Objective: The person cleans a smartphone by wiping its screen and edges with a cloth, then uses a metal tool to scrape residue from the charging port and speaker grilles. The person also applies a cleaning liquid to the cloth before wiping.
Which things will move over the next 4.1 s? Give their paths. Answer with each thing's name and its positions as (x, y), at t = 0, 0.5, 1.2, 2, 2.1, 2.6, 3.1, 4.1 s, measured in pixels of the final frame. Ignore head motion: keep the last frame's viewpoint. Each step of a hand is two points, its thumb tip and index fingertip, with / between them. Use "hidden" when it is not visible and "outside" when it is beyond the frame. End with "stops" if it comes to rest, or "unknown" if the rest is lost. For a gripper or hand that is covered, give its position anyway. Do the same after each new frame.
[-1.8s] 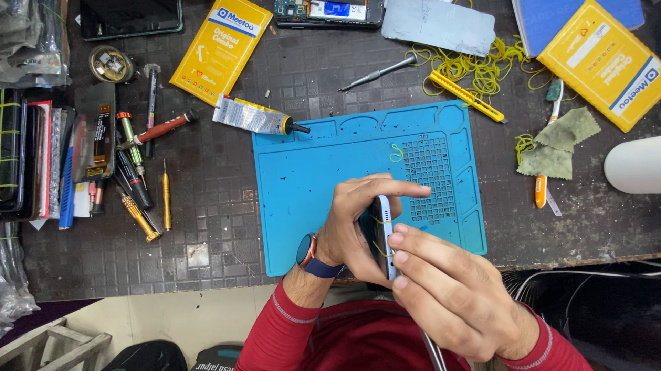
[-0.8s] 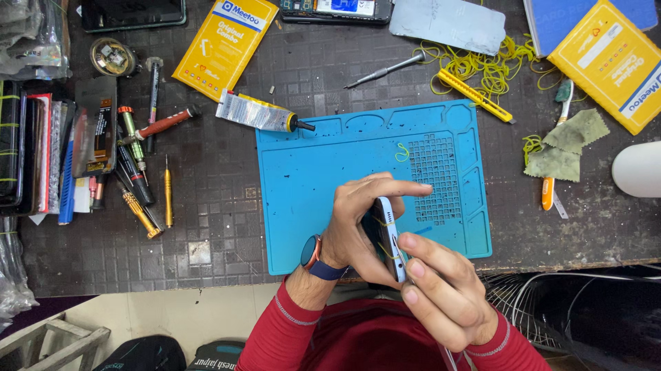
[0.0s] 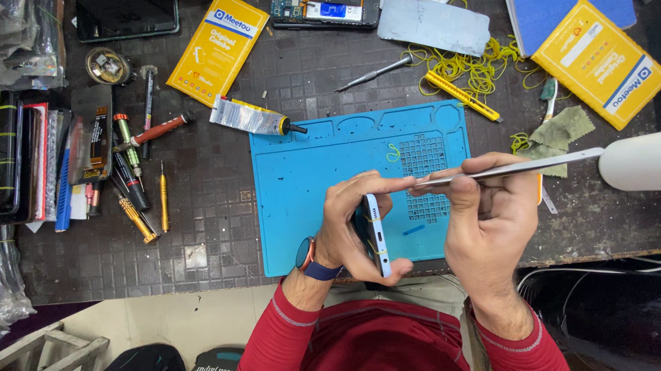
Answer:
metal tweezers: (510, 169) (512, 218) (470, 212) (436, 214) (439, 232) (431, 333) (429, 323) (454, 305)
left hand: (408, 260)/(408, 181) (407, 265)/(406, 193) (410, 266)/(413, 194) (407, 265)/(412, 193) (408, 264)/(412, 192) (409, 266)/(409, 192) (408, 261)/(409, 192) (406, 262)/(405, 196)
right hand: (459, 177)/(472, 169) (448, 235)/(459, 209) (419, 235)/(422, 214) (410, 243)/(407, 223) (404, 246)/(404, 227) (396, 280)/(409, 276) (394, 274)/(418, 284) (412, 277)/(448, 266)

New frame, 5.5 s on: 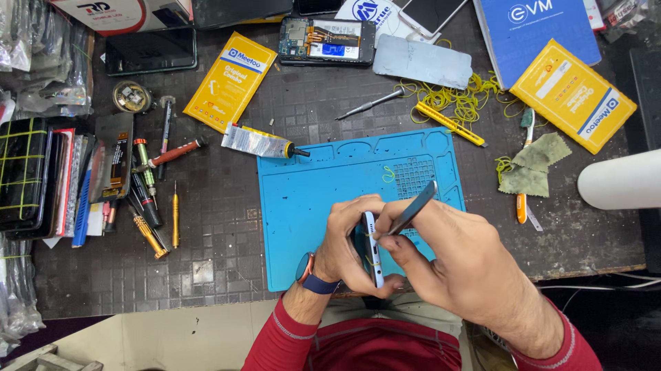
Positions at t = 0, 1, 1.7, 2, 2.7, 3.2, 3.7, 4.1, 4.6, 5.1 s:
metal tweezers: (409, 212) (413, 313) (486, 220) (480, 209) (474, 223) (445, 219) (438, 304) (396, 290) (404, 290) (476, 237)
right hand: (387, 246)/(390, 223) (384, 281)/(402, 288) (463, 229)/(461, 220) (469, 212)/(466, 205) (432, 239)/(441, 212) (410, 245)/(411, 221) (392, 273)/(396, 255) (385, 290)/(396, 289) (392, 288)/(408, 287) (423, 247)/(429, 231)

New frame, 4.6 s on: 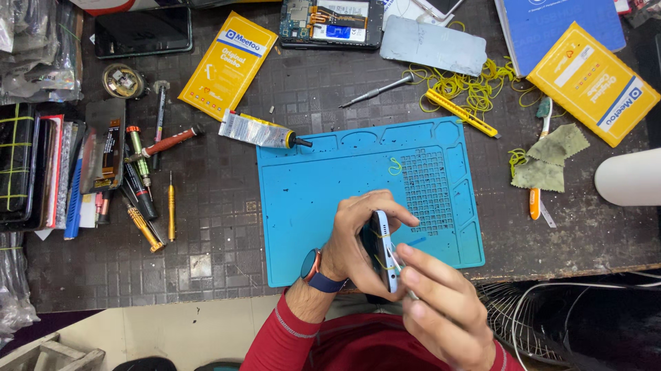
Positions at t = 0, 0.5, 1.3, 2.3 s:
metal tweezers: (415, 299) (498, 247) (430, 217) (416, 319)
right hand: (401, 295)/(420, 298) (438, 255)/(445, 238) (413, 258)/(412, 234) (396, 286)/(412, 297)

